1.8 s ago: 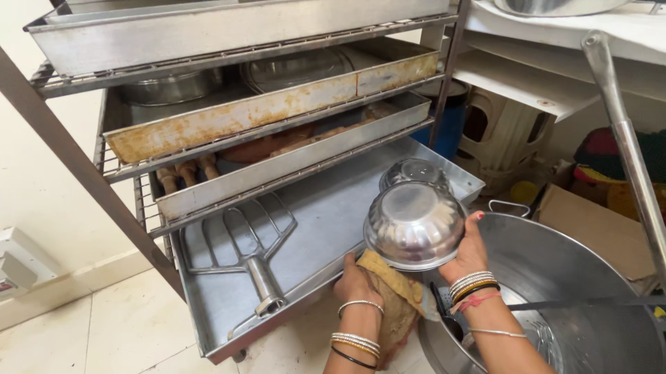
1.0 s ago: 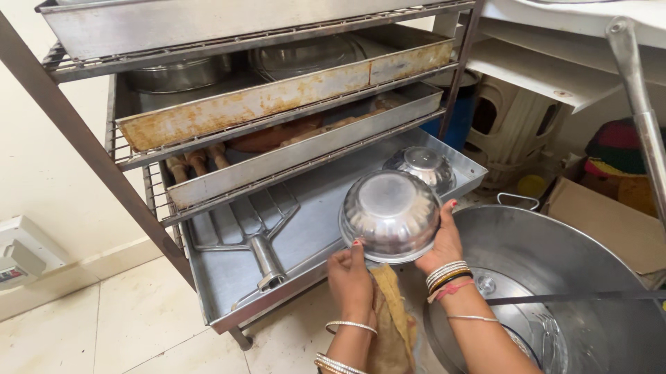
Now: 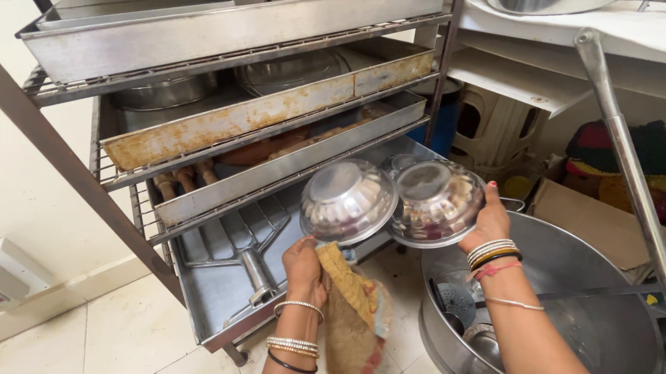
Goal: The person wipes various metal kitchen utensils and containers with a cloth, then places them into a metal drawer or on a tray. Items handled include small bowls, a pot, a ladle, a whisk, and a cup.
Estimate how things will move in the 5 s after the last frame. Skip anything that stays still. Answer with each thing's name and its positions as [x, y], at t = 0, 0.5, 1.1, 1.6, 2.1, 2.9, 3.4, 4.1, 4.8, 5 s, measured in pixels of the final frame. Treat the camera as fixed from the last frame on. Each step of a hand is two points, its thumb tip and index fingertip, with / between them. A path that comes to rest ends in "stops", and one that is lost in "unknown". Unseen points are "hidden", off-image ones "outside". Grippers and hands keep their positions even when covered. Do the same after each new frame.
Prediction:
fluted steel bowl: [348, 199] [364, 188] [386, 196] [334, 193] [335, 180] [334, 174] [330, 177] [338, 175] [338, 163] [338, 163]
fluted steel bowl: [435, 203] [438, 201] [384, 209] hidden hidden hidden hidden hidden hidden hidden
fluted steel bowl: [401, 163] [401, 163] [401, 163] [403, 172] [392, 157] [397, 163] [397, 164] [385, 163] [380, 144] [380, 144]
yellowish cloth with blue stripes: [352, 309] [374, 299] [366, 302] [342, 271] [346, 257] [356, 253] [363, 253] [342, 245] [358, 238] [375, 231]
left hand: [312, 237]/[319, 233] [330, 233]/[340, 229] [339, 240]/[332, 231] [310, 223]/[311, 209] [315, 208]/[309, 194] [339, 196]/[344, 194] [347, 199]/[343, 190] [323, 185]/[304, 188] [347, 174]/[346, 173] [364, 176]/[367, 175]
right hand: [490, 184]/[467, 180] [488, 186]/[462, 179] [454, 179]/[402, 177] [423, 172]/[409, 181] [423, 158]/[417, 169] [413, 167]/[402, 178] [350, 161]/[348, 163] [394, 151]/[408, 154] [357, 172]/[350, 176] [379, 172]/[369, 175]

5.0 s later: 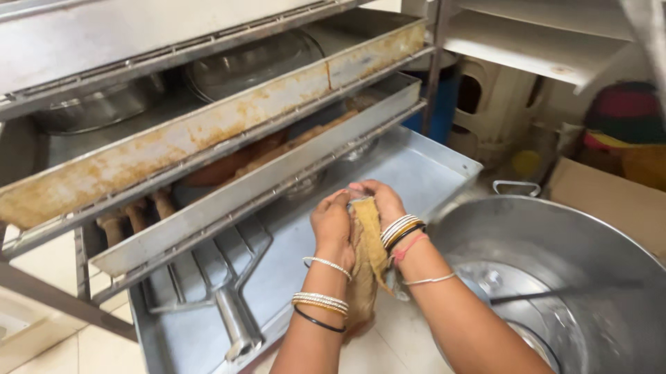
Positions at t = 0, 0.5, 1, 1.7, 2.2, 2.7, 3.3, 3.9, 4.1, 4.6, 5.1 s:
yellowish cloth with blue stripes: [366, 260] outside outside outside outside outside outside outside outside outside outside
left hand: [345, 194]/[348, 192] [476, 282]/[475, 282] outside outside outside outside outside [469, 331]/[455, 311] [376, 303]/[418, 305] [304, 343]/[414, 330] [213, 289]/[260, 285]
right hand: [364, 183]/[353, 188] [487, 264]/[470, 269] outside outside outside outside outside outside outside/[662, 370] [420, 349]/[399, 282] [358, 332]/[294, 293]

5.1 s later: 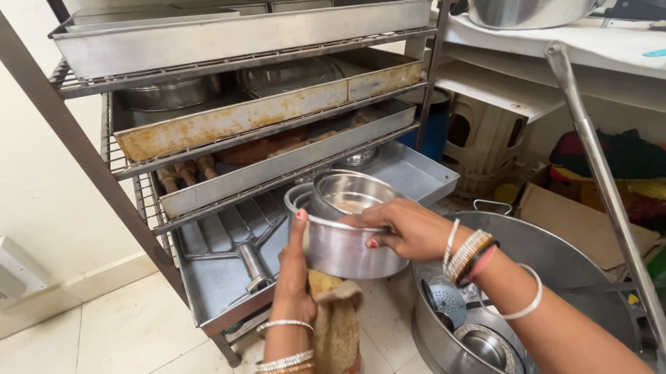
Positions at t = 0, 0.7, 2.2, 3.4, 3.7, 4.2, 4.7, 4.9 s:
yellowish cloth with blue stripes: [335, 322] [343, 276] [319, 294] [326, 302] [316, 306] [279, 313] [269, 322] [262, 323]
steel ladle: [363, 245] [359, 234] [324, 229] [367, 244] [373, 234] [308, 202] [297, 212] [290, 215]
stack of nested round metal pans: [351, 221] [406, 173] [397, 168] [399, 178] [401, 177] [393, 184] [365, 196] [357, 197]
left hand: [301, 211]/[311, 232] [353, 214]/[330, 200] [310, 234]/[309, 234] [342, 251]/[326, 249] [354, 255]/[334, 260] [301, 252]/[297, 236] [282, 247]/[281, 240] [272, 251]/[273, 243]
right hand: [376, 244]/[343, 219] [413, 196]/[387, 185] [379, 197]/[376, 178] [382, 195]/[380, 179] [382, 199]/[380, 182] [368, 193]/[367, 176] [327, 209]/[331, 203] [322, 216]/[328, 217]

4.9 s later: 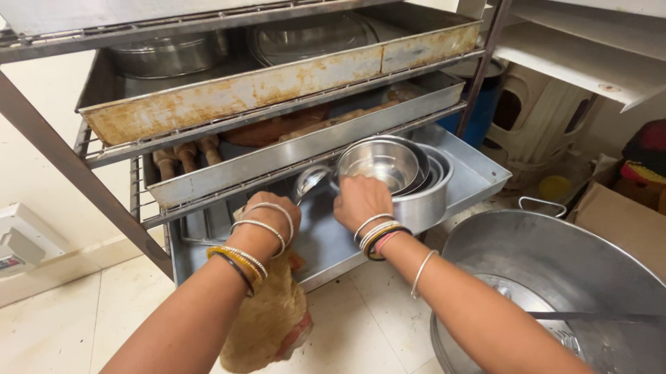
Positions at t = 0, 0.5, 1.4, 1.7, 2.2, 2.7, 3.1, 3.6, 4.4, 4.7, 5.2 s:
yellowish cloth with blue stripes: [266, 315] [263, 314] [225, 331] [225, 333] [223, 334] [247, 340] [245, 328] [295, 276] [286, 293] [291, 303] [288, 266]
steel ladle: [305, 190] [287, 192] [256, 207] [252, 203] [250, 208] [273, 215] [266, 215] [261, 276] hidden hidden [268, 217]
stack of nested round metal pans: [393, 182] [375, 183] [341, 189] [332, 189] [341, 198] stops
rectangular metal tray: [331, 218] [331, 218] [331, 218] [331, 218] [330, 211] [341, 213] [346, 214] [347, 231] [337, 222] [324, 224] [324, 224]
left hand: [283, 233]/[283, 222] [270, 236]/[269, 230] [234, 246]/[235, 240] [229, 248]/[231, 239] [226, 252]/[228, 243] [252, 257]/[253, 245] [253, 253]/[247, 248] [260, 200]/[245, 213] [286, 254]/[267, 244] [281, 246]/[272, 242] [270, 252]/[266, 247]
right hand: [344, 196]/[351, 197] [316, 192]/[323, 167] [304, 207]/[333, 198] [291, 216]/[303, 199] [368, 211]/[437, 226] [367, 230]/[366, 237] [367, 234]/[369, 241] [365, 248]/[371, 260] [347, 232]/[344, 245] [314, 271]/[309, 277] [298, 227]/[291, 221]

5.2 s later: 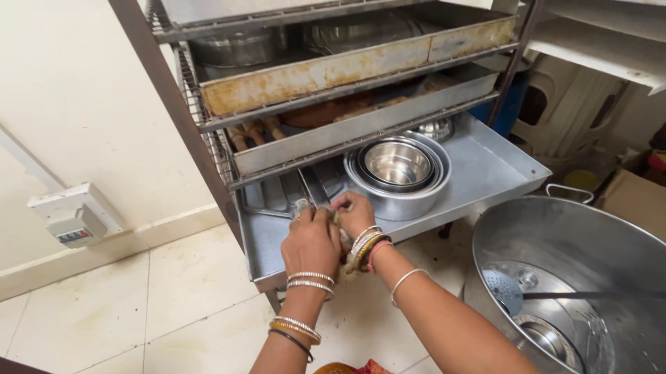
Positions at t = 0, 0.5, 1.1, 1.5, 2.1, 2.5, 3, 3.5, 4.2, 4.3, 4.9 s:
yellowish cloth with blue stripes: [339, 237] [391, 211] [443, 215] [390, 191] [397, 254] [389, 223] [375, 214] [480, 245] [509, 262] [509, 265] [572, 259]
rectangular metal tray: [383, 195] [383, 195] [383, 195] [381, 190] [372, 200] [355, 191] [342, 184] [350, 178] stops
left hand: [330, 220]/[326, 216] [400, 237]/[388, 214] [447, 210]/[426, 181] [404, 218]/[384, 193] [363, 240]/[375, 212] [357, 212]/[359, 185] [352, 207]/[357, 174] [481, 237]/[476, 219] [487, 237]/[500, 241] [489, 240]/[501, 244] [544, 245]/[554, 223]
right hand: [344, 205]/[338, 199] [425, 188]/[422, 185] [455, 219]/[448, 209] [422, 188]/[430, 176] [422, 225]/[448, 214] [396, 194]/[437, 188] [386, 183]/[411, 168] [499, 227]/[480, 225] [479, 331]/[484, 337] [475, 318]/[486, 306] [562, 254]/[547, 261]

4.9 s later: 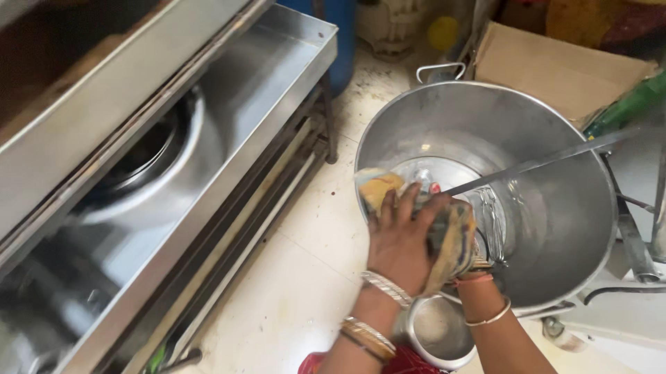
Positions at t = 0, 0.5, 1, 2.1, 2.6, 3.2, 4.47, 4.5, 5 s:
yellowish cloth with blue stripes: [442, 234] [358, 341] outside [115, 297] [164, 253] [163, 317] outside outside outside
small steel cup: hidden hidden outside [88, 158] [170, 142] [182, 248] outside outside outside
rectangular metal tray: [219, 244] [219, 244] [219, 244] [219, 244] [219, 244] [202, 260] [254, 217] [254, 214] [253, 208]
left hand: [407, 220]/[408, 187] [334, 332]/[309, 293] outside [87, 286]/[71, 263] [121, 242]/[115, 208] [127, 311]/[120, 289] [203, 356]/[199, 355] [205, 355]/[205, 357] outside/[156, 371]
right hand: [437, 191]/[425, 205] [389, 228]/[375, 257] outside/[24, 319] [154, 181]/[81, 102] [212, 155]/[141, 119] [210, 252]/[146, 235] outside outside outside

